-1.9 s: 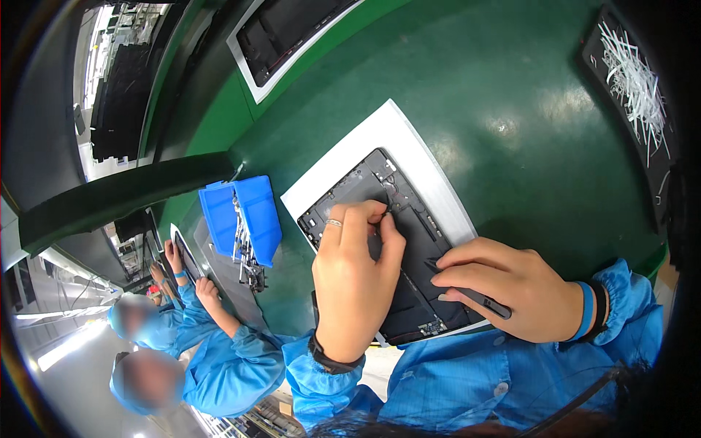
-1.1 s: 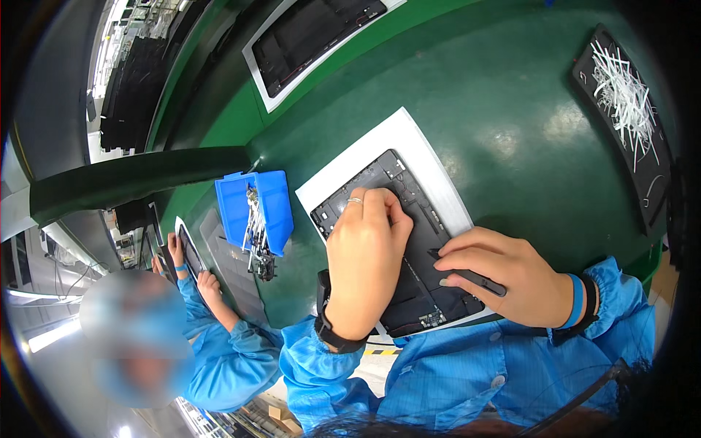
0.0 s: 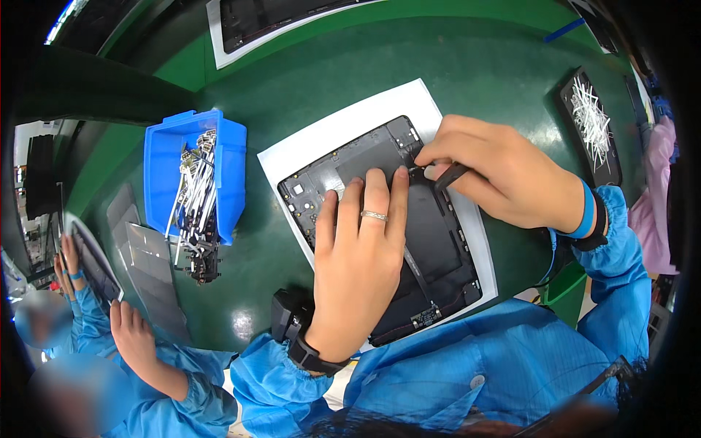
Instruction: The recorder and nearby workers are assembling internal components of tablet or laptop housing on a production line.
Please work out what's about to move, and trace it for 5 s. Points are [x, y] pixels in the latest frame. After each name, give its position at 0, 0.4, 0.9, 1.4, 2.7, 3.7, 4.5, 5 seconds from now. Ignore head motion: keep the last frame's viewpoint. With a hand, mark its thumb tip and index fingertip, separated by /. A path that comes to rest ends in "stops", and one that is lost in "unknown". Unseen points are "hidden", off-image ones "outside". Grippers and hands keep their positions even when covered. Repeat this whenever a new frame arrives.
black tablet housing on white foam sheet: [400, 228] [400, 228] [400, 228] [400, 228] [208, 311] [84, 254] stops
black tablet housing on white foam sheet: [285, 13] [285, 13] [285, 13] [285, 13] [285, 13] [263, 18] [393, 109] [411, 153]
black tweezers: [451, 175] [517, 155] [490, 161] [494, 157] hidden outside [493, 218] [121, 283]
left hand: [382, 223]/[395, 175] [379, 232]/[395, 174] [372, 231]/[387, 187] [344, 340]/[337, 349] [207, 366]/[207, 358] [136, 342]/[127, 331] [418, 183]/[422, 160] [407, 242]/[383, 216]
right hand: [451, 179]/[436, 161] [479, 169]/[462, 163] [492, 134]/[451, 156] [480, 142]/[456, 160] [482, 69]/[469, 97] outside/[331, 4] [472, 240]/[485, 227] [132, 298]/[118, 291]

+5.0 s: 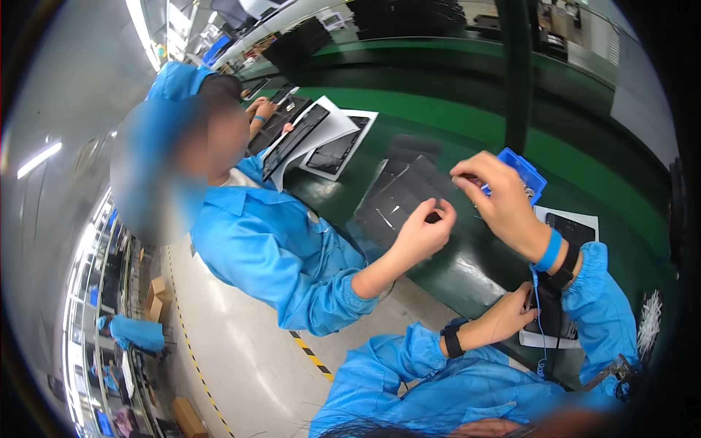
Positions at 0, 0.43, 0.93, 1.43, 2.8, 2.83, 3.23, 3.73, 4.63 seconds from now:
black tablet housing on white foam sheet: [563, 274] [564, 272] [551, 282] [551, 281] [562, 290] stops
black tweezers: [469, 178] [446, 209] hidden hidden hidden hidden hidden hidden hidden
blue plastic pry tool: [664, 253] [664, 253] [664, 253] [664, 253] [664, 253] [664, 253] [664, 253] [664, 253] [592, 243]
left hand: [534, 310]/[533, 290] [532, 305]/[528, 295] [507, 313]/[517, 286] [521, 258]/[530, 222] [495, 314]/[506, 304] [491, 329]/[502, 320] [551, 391]/[574, 370] [531, 292]/[553, 244] [538, 272]/[550, 217]
right hand: [461, 188]/[458, 178] [449, 217]/[446, 205] [533, 377]/[538, 363] [576, 300]/[584, 297] [611, 274]/[614, 276] [610, 264]/[613, 267] [558, 217]/[560, 210] [648, 277]/[657, 278] [578, 251]/[576, 247]

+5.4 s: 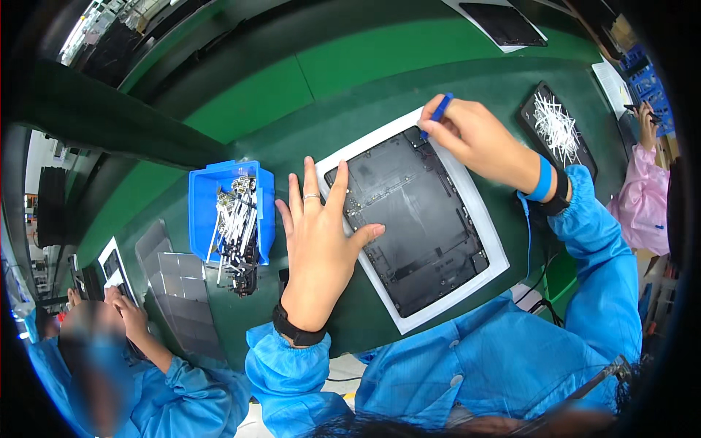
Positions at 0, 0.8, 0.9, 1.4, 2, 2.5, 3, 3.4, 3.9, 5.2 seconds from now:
blue plastic pry tool: [436, 116] [472, 182] [477, 194] [507, 259] [475, 49] stops
thin flex ribbon cable: hidden hidden hidden hidden hidden hidden [192, 169] [316, 166] [325, 212] [378, 199]
right hand: [429, 128]/[431, 125] [457, 203]/[460, 194] [463, 215]/[466, 206] [487, 269]/[490, 261] [454, 64]/[456, 57] [496, 105]/[492, 63] [375, 191]/[356, 176] [317, 199]/[305, 202] [338, 231]/[334, 229] [509, 144]/[508, 150]

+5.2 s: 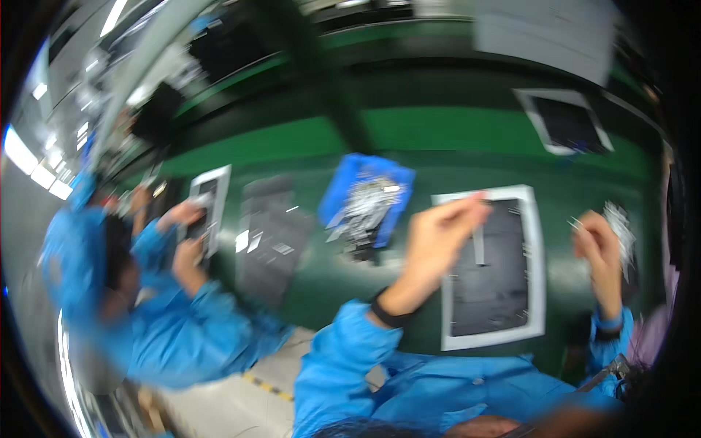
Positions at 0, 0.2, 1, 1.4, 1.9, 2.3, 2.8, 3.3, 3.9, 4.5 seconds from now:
thin flex ribbon cable: [480, 235] [489, 253] [501, 236] [506, 247] [462, 234] [463, 227] [494, 226] [493, 249] [475, 218] [505, 236]
white adhesive backing strip: [480, 243] [492, 259] [502, 250] [507, 246] [465, 233] [466, 226] [502, 223] [533, 222] [562, 220] hidden
left hand: [482, 211]/[483, 196] [488, 226]/[487, 202] [477, 239]/[472, 228] [469, 261]/[464, 247] [435, 248]/[431, 238] [433, 244]/[429, 232] [466, 240]/[468, 224] [491, 260]/[490, 239] [446, 223]/[442, 203] [469, 241]/[482, 233]
right hand: [578, 234]/[576, 239] [531, 242]/[531, 236] [591, 257]/[597, 245] [498, 273]/[505, 260] [470, 290]/[474, 276] [509, 273]/[510, 265] [631, 244]/[637, 237] [507, 256]/[510, 245] [590, 237]/[589, 236] [543, 236]/[539, 218]

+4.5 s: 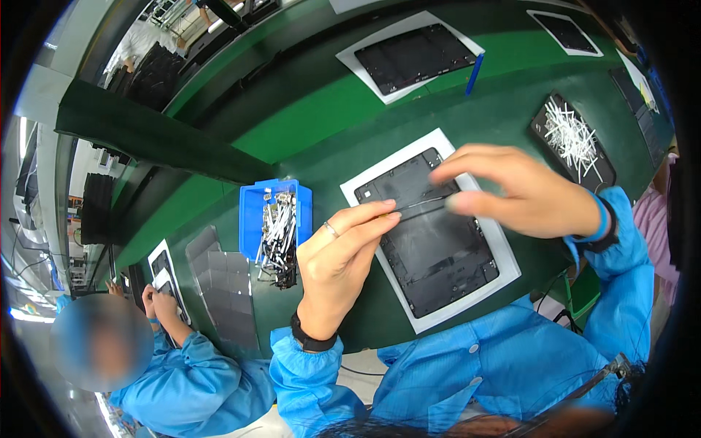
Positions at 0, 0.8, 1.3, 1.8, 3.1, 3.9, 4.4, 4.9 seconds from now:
black tablet housing on white foam sheet: [427, 232] [427, 232] [427, 232] [427, 232] [427, 232] [427, 232] [420, 240] [365, 98]
black tablet housing on white foam sheet: [413, 57] [413, 57] [413, 57] [413, 57] [413, 57] [360, 76] [357, 77] [361, 22]
thin flex ribbon cable: [422, 206] [396, 212] [400, 208] [409, 208] [415, 207] [408, 202] [408, 202] hidden
left hand: [382, 229]/[390, 218] [376, 253]/[379, 222] [361, 265]/[385, 222] [384, 256]/[386, 221] [397, 251]/[391, 215] [403, 278]/[385, 286] [396, 284]/[372, 271] [337, 118]/[325, 108]
right hand: [464, 191]/[453, 170] [397, 203]/[408, 204] [405, 200]/[416, 198] [431, 195]/[444, 199] [440, 194]/[464, 191] [395, 81]/[414, 75] [409, 62]/[419, 55] [421, 0]/outside

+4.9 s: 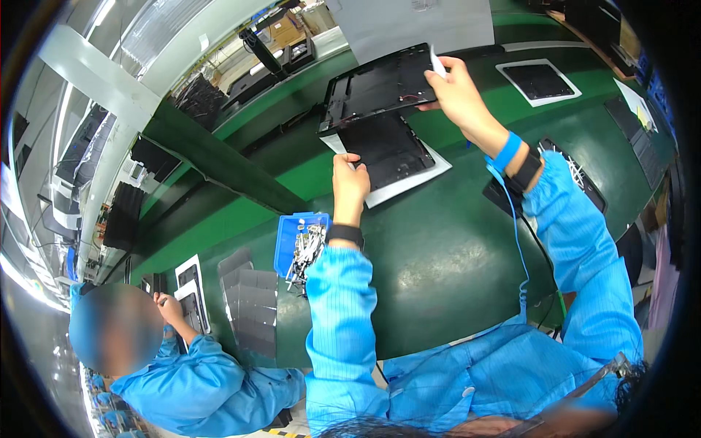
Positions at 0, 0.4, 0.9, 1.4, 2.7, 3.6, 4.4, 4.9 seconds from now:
black tablet housing on white foam sheet: [383, 151] [350, 112] [340, 157] stops
black tablet housing on white foam sheet: [380, 88] [417, 152] [439, 240] [431, 263] [449, 254] stops
blue plastic pry tool: [471, 130] [471, 130] [471, 130] [471, 130] [445, 201] [490, 192] [501, 284] [497, 279]
left hand: [360, 167]/[351, 159] [368, 154]/[371, 149] [398, 266]/[405, 248] [399, 307]/[413, 304] [420, 257]/[427, 232] [449, 283]/[449, 230] stops
right hand: [424, 70]/[432, 64] [500, 146]/[497, 129] [492, 286]/[490, 264] [495, 266]/[496, 268] [434, 216]/[435, 213] [487, 206]/[492, 199] [487, 296]/[490, 286] [486, 289]/[489, 283]

